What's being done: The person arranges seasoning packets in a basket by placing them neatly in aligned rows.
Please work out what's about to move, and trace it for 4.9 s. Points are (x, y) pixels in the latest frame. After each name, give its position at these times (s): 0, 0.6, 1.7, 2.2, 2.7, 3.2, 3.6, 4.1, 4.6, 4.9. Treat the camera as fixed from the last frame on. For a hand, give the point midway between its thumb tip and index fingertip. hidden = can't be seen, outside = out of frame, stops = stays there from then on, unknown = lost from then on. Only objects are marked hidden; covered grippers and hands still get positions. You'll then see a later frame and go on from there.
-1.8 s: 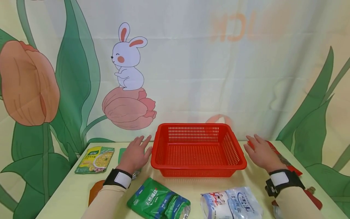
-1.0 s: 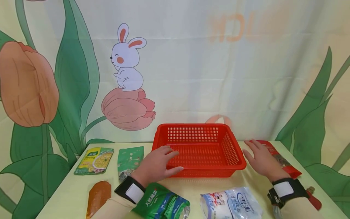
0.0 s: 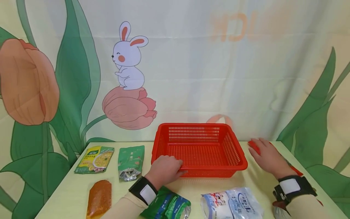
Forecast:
red dried chili pouch: (281, 158) (281, 158) (270, 155) (270, 155) (270, 156) (269, 155) (266, 151) (264, 149) (260, 147) (256, 147)
right hand: (238, 141) (253, 150) (262, 158) (262, 158) (263, 158) (263, 158) (259, 154) (257, 152) (255, 150) (251, 152)

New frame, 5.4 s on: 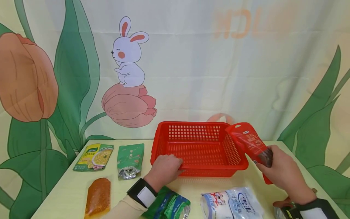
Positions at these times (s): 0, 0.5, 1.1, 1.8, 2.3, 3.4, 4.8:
red dried chili pouch: (254, 148) (244, 148) (231, 151) (221, 153) (212, 155) (199, 159) (210, 186)
left hand: (178, 164) (178, 163) (178, 163) (177, 164) (195, 161) (202, 156) (204, 181)
right hand: (248, 154) (238, 155) (228, 159) (218, 161) (210, 161) (201, 170) (205, 157)

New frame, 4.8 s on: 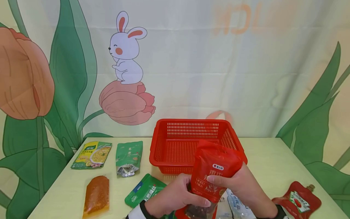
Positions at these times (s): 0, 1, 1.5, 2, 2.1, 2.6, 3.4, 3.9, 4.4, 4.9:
red dried chili pouch: (209, 184) (214, 164) (216, 153) (215, 148) (215, 146) (216, 143) (215, 140) (217, 135) (222, 130) (223, 128)
left hand: (203, 179) (188, 158) (177, 156) (175, 160) stops
right hand: (204, 155) (212, 135) (215, 128) (214, 125) (214, 124) (215, 122) (214, 120) (217, 117) (221, 114) (222, 113)

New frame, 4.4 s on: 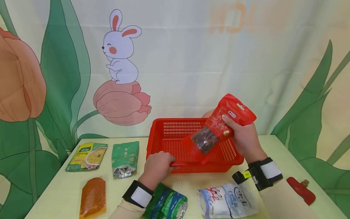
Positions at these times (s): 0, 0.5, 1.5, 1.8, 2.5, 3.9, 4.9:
right hand: (217, 112) (218, 111) (217, 114) (217, 116) (215, 120) (211, 124) (214, 137)

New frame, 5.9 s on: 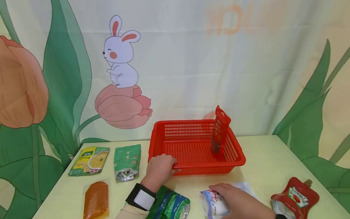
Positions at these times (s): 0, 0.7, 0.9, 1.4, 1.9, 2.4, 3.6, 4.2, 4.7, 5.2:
white and blue salt pouch: (229, 202) (228, 202) (228, 201) (228, 201) (229, 200) (229, 200) (232, 196) (232, 194) (230, 189) (226, 184)
left hand: (174, 162) (174, 162) (174, 162) (174, 163) (176, 163) (188, 164) (204, 185) (210, 187) (206, 185) (202, 179)
right hand: (203, 193) (202, 194) (202, 194) (202, 193) (203, 192) (204, 192) (205, 192) (201, 195) (199, 191) (200, 185)

